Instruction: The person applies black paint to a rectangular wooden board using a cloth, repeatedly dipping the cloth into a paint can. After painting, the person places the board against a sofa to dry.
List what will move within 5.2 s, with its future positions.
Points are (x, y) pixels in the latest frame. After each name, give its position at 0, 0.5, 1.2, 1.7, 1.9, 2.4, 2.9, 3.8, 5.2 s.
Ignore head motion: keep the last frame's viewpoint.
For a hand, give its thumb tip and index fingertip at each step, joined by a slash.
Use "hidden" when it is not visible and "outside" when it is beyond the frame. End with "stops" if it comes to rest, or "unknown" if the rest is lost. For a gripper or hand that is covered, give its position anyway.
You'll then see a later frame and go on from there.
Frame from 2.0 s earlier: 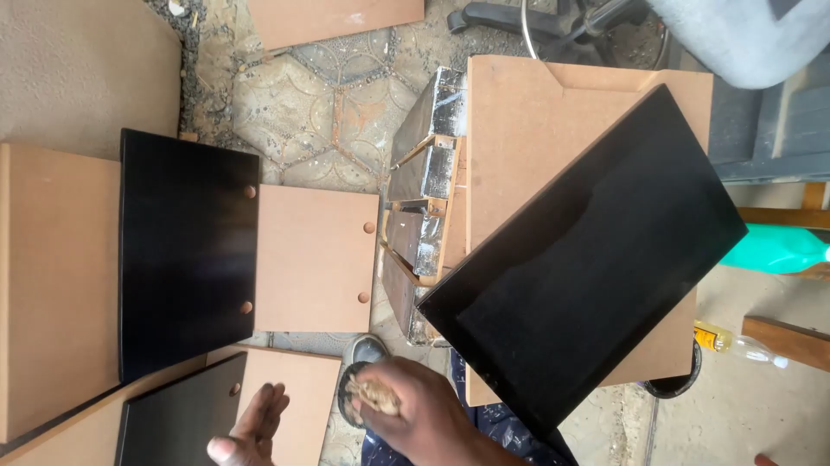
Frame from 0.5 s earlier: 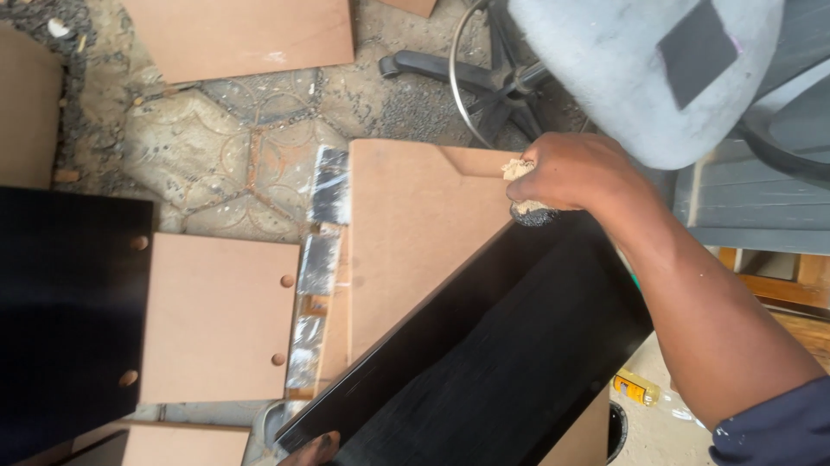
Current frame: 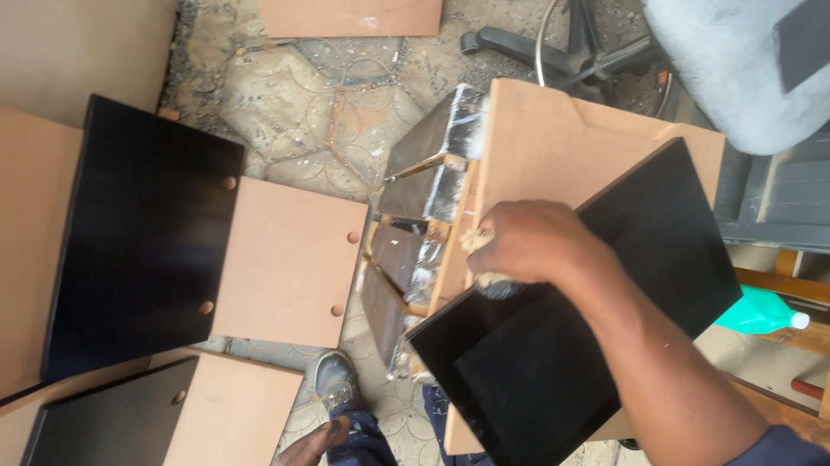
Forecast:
paint-soaked cloth pad: (485, 263) outside (378, 436) (406, 411) (434, 410) (526, 417) (525, 431) (506, 442) (731, 157)
left hand: (337, 432)/(350, 418) (270, 461)/(287, 460) outside outside outside outside/(440, 408) outside/(425, 460) (395, 437)/(372, 376) (580, 331)/(572, 345)
right hand: (473, 264)/(485, 230) outside/(328, 462) (459, 438)/(448, 447) (414, 446)/(401, 403) (424, 429)/(431, 392) (521, 416)/(525, 405) (523, 434)/(522, 416) (503, 441)/(503, 424) (721, 161)/(731, 145)

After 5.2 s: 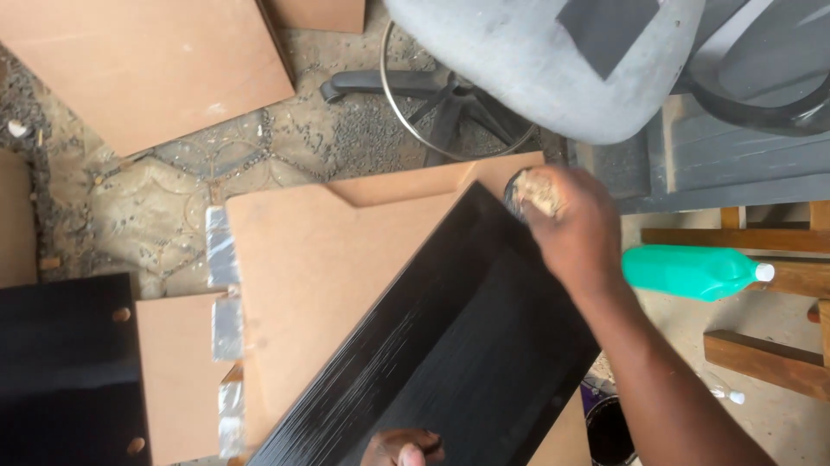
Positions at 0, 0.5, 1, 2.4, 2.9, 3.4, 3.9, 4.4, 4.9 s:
paint-soaked cloth pad: (533, 195) (506, 181) (597, 263) (676, 329) (530, 448) outside outside (591, 407) (599, 416)
left hand: (421, 437)/(439, 438) (458, 442)/(455, 441) (485, 435)/(477, 456) (539, 412)/(541, 403) outside outside outside outside outside
right hand: (524, 203)/(529, 182) (501, 166)/(503, 173) (587, 259)/(626, 258) (669, 335)/(669, 321) (514, 452)/(531, 437) outside outside (584, 404)/(586, 399) (599, 411)/(601, 427)

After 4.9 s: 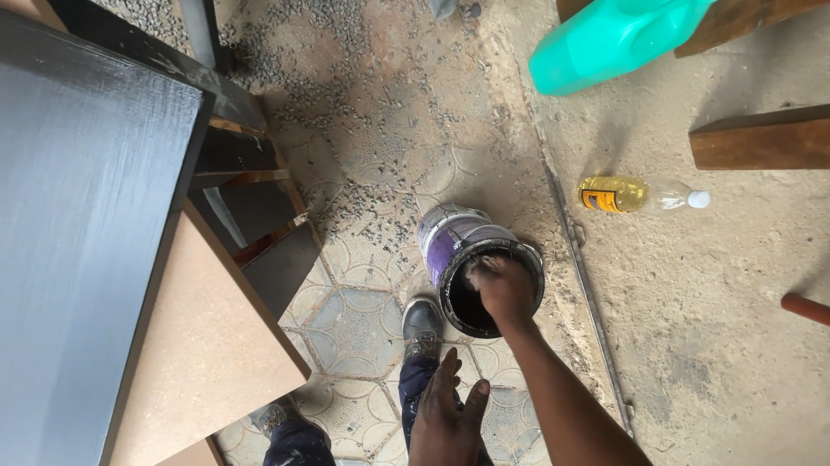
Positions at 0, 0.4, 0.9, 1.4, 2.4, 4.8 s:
paint-soaked cloth pad: (479, 272) (484, 292) (479, 311) (490, 308) outside outside
left hand: (483, 385)/(451, 349) (435, 338)/(429, 323) (411, 322)/(435, 316) (397, 333)/(425, 324) outside outside
right hand: (479, 265)/(482, 285) (489, 285)/(485, 280) (476, 287)/(487, 299) (481, 278)/(484, 309) outside outside/(8, 465)

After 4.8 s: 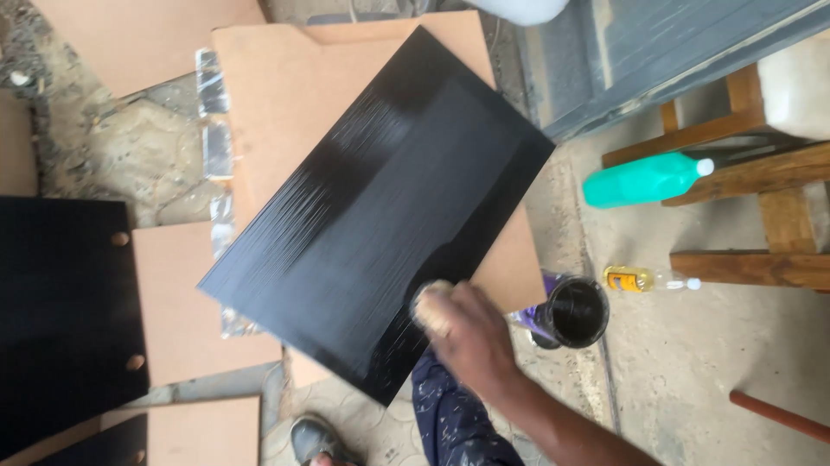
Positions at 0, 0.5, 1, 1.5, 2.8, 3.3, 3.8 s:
paint-soaked cloth pad: (433, 307) (579, 95) (356, 413) (441, 248) (327, 356) (557, 68) (590, 148)
left hand: (324, 430)/(359, 450) (419, 315)/(437, 324) (257, 446)/(264, 424) (342, 376)/(346, 360) unknown
right hand: (432, 330)/(427, 292) (567, 100)/(575, 96) (348, 428)/(344, 404) (452, 277)/(436, 238) (335, 406)/(313, 366) (549, 75)/(553, 58) (586, 158)/(577, 146)

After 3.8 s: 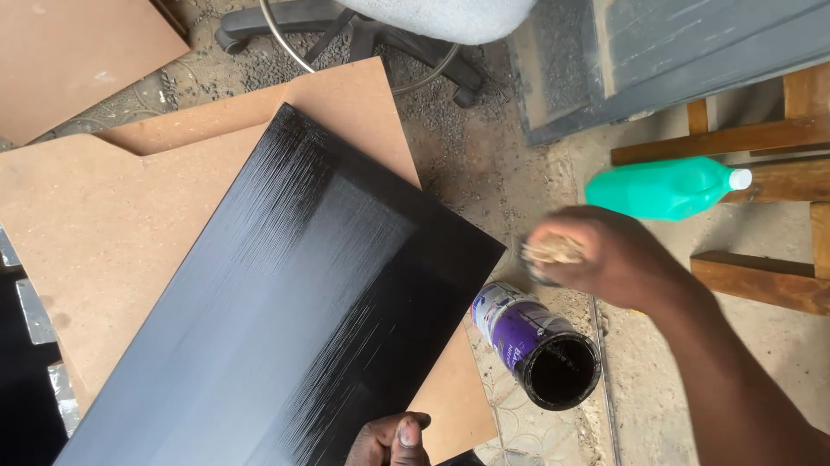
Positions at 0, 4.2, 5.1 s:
paint-soaked cloth pad: (550, 255) outside (562, 368)
left hand: (413, 420)/(424, 424) outside (520, 399)/(526, 394)
right hand: (543, 271)/(534, 249) outside (559, 368)/(564, 360)

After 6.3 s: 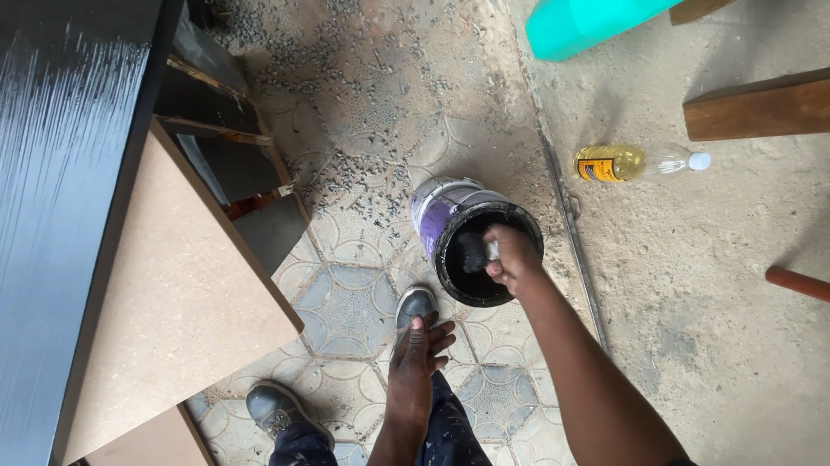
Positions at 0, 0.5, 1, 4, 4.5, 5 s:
paint-soaked cloth pad: (479, 251) (474, 257) (465, 262) outside outside outside
right hand: (489, 239)/(487, 243) (487, 244)/(491, 253) (469, 246)/(472, 259) outside outside outside

